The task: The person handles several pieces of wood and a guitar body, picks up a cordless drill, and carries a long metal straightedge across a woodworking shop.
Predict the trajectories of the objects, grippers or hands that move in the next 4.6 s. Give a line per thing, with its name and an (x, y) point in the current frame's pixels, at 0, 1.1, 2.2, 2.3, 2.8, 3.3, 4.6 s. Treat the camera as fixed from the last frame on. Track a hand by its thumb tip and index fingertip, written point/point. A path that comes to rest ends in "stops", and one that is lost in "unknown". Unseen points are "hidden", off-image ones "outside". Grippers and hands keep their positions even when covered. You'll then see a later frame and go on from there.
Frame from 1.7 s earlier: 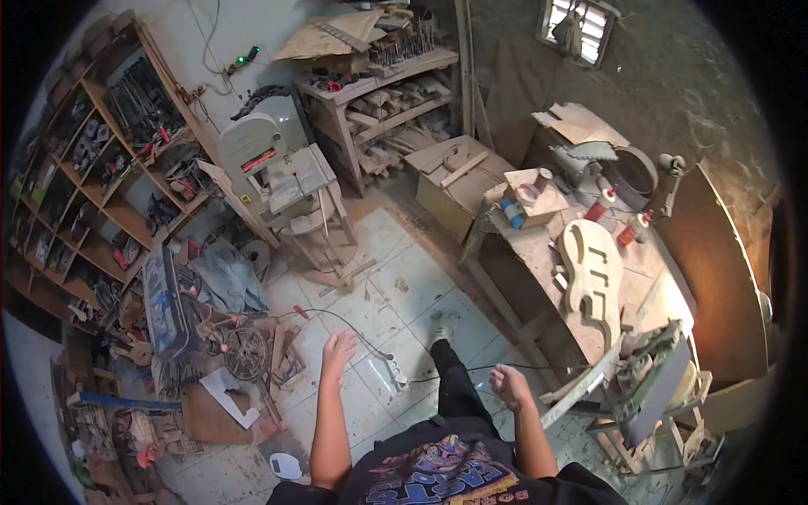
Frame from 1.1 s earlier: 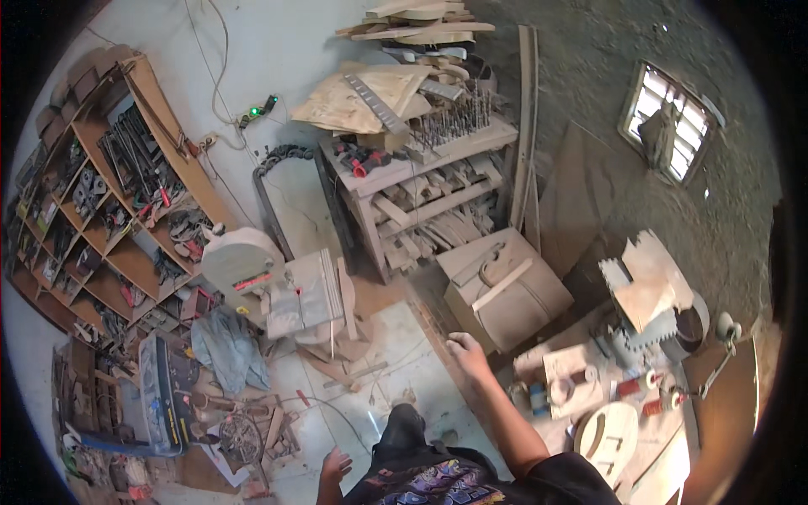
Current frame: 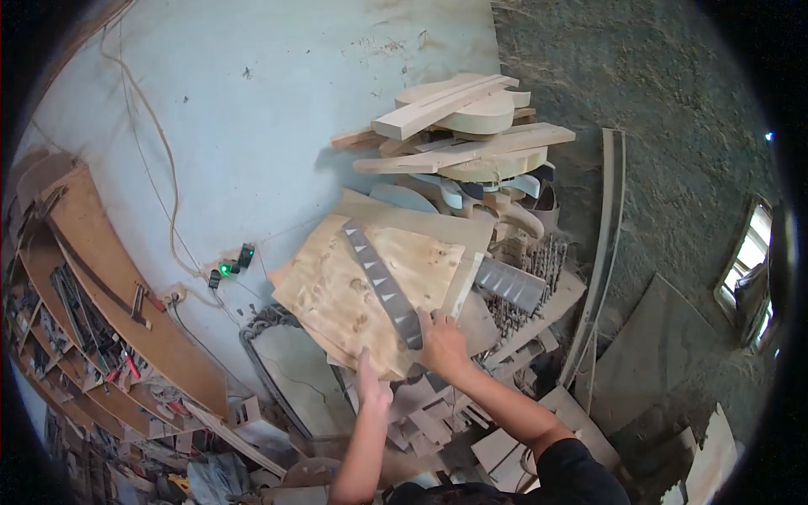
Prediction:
stack of wood veneer sheets: (372, 290) (374, 280) (381, 280) (373, 276) (368, 279) (384, 266) (361, 285)
dark fretboard with triangular inlays: (383, 285) (411, 215) stops
wide grey fretboard with inlays: (509, 283) (509, 283) (502, 262) (486, 252) (492, 260) stops
left hand: (365, 347)/(369, 342) (343, 340)/(330, 333) (343, 315)/(321, 313) (345, 307)/(317, 306) (311, 317)/(327, 303) (333, 258)/(315, 268) (367, 370)/(340, 361)
right hand: (415, 348)/(426, 317) (453, 246)/(458, 224) (504, 287)/(504, 248) (488, 275)/(492, 239) (449, 314)/(459, 272) (438, 298)/(436, 277) (378, 377)/(389, 366)

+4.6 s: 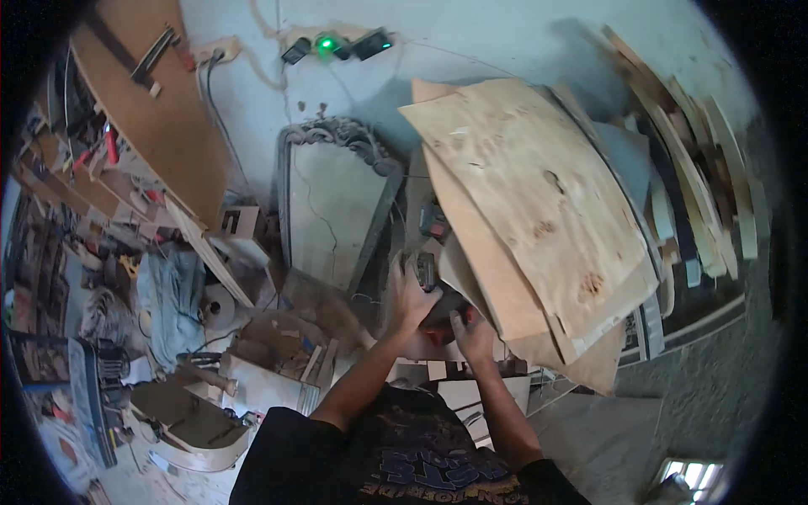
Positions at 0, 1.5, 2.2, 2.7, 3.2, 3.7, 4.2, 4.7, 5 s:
red and black cordless drill: (447, 321) (450, 332) (467, 326) (401, 350) (340, 342) (321, 360) (306, 376) (308, 366) (315, 374)
black and red battery pack: (425, 270) (426, 192) (418, 216) stops
small black drill battery: hidden hidden hidden hidden (465, 299) (451, 230) hidden hidden hidden
left hand: (435, 286)/(411, 255) (445, 213)/(416, 185) (417, 245)/(388, 229) (404, 360)/(409, 346) (353, 365)/(349, 336) (337, 381)/(329, 355) (321, 391)/(318, 370) (318, 372)/(322, 362) (319, 383)/(327, 373)
right hand: (451, 313)/(466, 303) (472, 317)/(483, 307) (490, 323)/(486, 322) (404, 334)/(418, 315) (454, 305)/(472, 291) (442, 235)/(450, 229) (451, 201)/(461, 186) (443, 221)/(464, 204) (440, 244)/(452, 231)

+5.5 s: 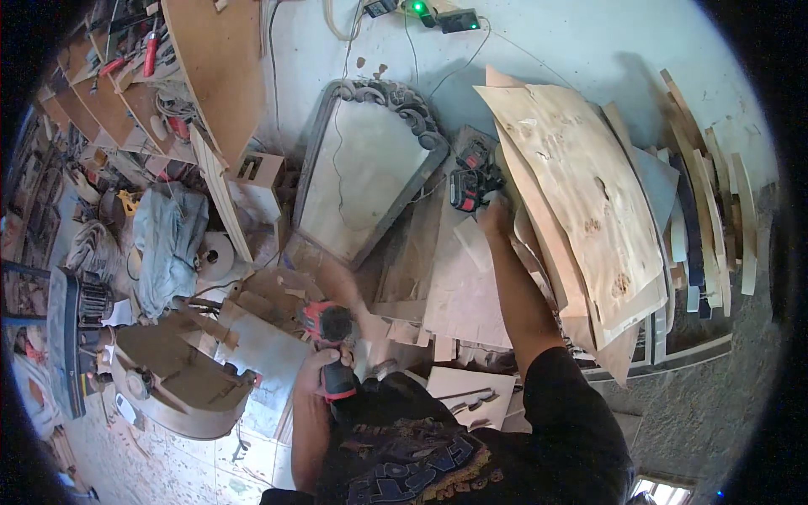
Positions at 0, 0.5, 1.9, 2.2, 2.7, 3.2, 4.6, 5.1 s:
red and black cordless drill: (331, 341) (395, 325) (476, 312) (469, 322) (461, 319) (466, 315) (428, 326) (394, 403)
small black drill battery: hidden (493, 182) hidden hidden hidden hidden (469, 378) (463, 437)
left hand: (336, 354)/(340, 339) (409, 355)/(393, 310) (479, 236)/(475, 235) (483, 241)/(484, 237) (486, 240)/(487, 227) (458, 213)/(456, 218) (446, 325)/(400, 306) (424, 405)/(331, 394)
right hand: (482, 208)/(489, 194) (485, 192)/(497, 191) (470, 267)/(476, 259) (468, 266)/(486, 255) (481, 271)/(493, 260) (490, 281)/(506, 267) (461, 393)/(479, 356) (444, 443)/(467, 401)

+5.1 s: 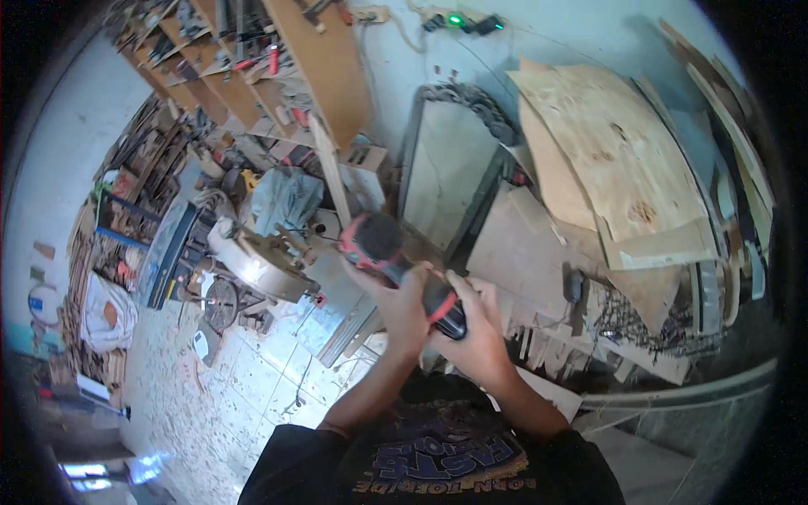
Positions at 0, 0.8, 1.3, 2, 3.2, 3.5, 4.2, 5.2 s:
red and black cordless drill: (398, 265) (218, 336) (222, 430) (206, 471) (160, 472) (156, 463) (146, 468) (119, 352)
small black drill battery: (452, 322) (316, 344) (302, 405) (233, 441) (163, 441) (157, 436) (147, 454) (126, 374)
left hand: (419, 269)/(354, 248) (227, 332)/(205, 325) (220, 424)/(199, 422) (201, 468)/(196, 471) (155, 471)/(157, 476) (152, 461)/(153, 469) (142, 466)/(144, 470) (114, 385)/(111, 382)
right hand: (434, 326)/(456, 275) (309, 367)/(297, 317) (273, 375)/(275, 395) (207, 418)/(221, 431) (154, 436)/(164, 438) (148, 431)/(159, 434) (123, 432)/(126, 436) (118, 359)/(120, 360)

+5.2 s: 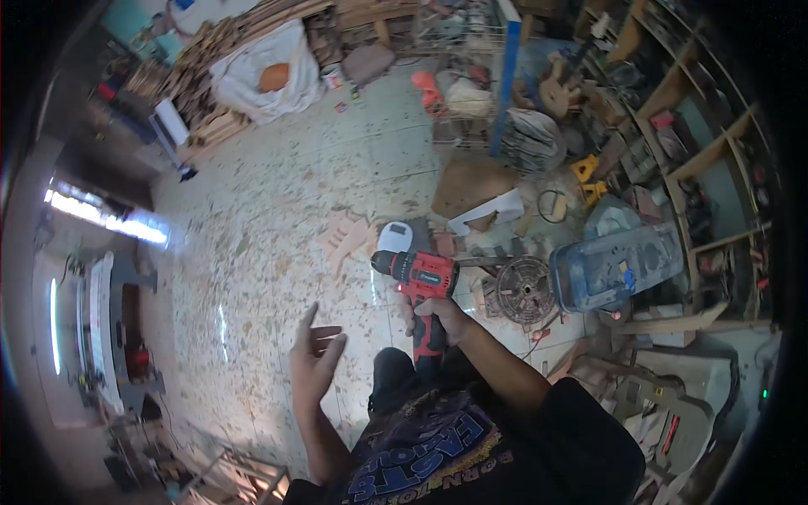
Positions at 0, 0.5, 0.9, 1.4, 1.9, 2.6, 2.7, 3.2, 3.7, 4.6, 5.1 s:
red and black cordless drill: (422, 288) (390, 228) (441, 189) (490, 153) (567, 164) (625, 143) (625, 130) (657, 142) (697, 189) (671, 197) hidden
left hand: (341, 339)/(317, 307) (368, 197)/(384, 197) (438, 156)/(449, 164) (501, 123)/(511, 134) (578, 141)/(577, 161) (630, 129)/(631, 145) (627, 117)/(628, 133) (656, 124)/(651, 123) (553, 146)/(554, 146) (521, 167)/(514, 170) (515, 182)/(508, 193)
right hand: (420, 312)/(398, 296) (382, 245)/(391, 212) (426, 199)/(450, 178) (482, 163)/(498, 156) (556, 164)/(576, 161) (614, 140)/(629, 143) (618, 124)/(634, 133) (655, 140)/(660, 151) (694, 184)/(696, 197) (676, 187)/(675, 196) (654, 184)/(649, 187)

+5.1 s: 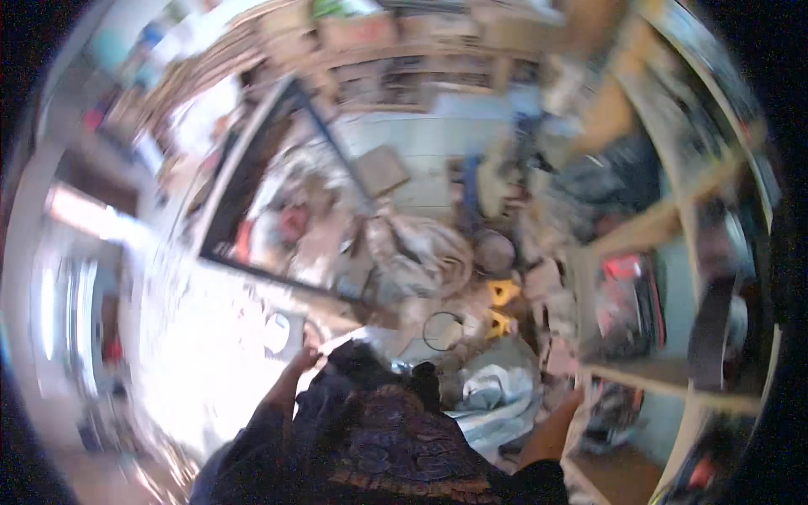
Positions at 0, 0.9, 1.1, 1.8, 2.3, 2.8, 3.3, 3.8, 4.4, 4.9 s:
left hand: (321, 351)/(319, 354) (322, 390)/(330, 395) (302, 393)/(308, 396) (221, 426)/(231, 422) (253, 446)/(262, 443) (250, 466)/(258, 461) outside outside outside outside
right hand: (551, 369)/(547, 365) (371, 268)/(374, 268) (338, 292)/(350, 295) (253, 326)/(262, 328) (194, 348)/(199, 348) (173, 429)/(179, 427) outside outside outside outside

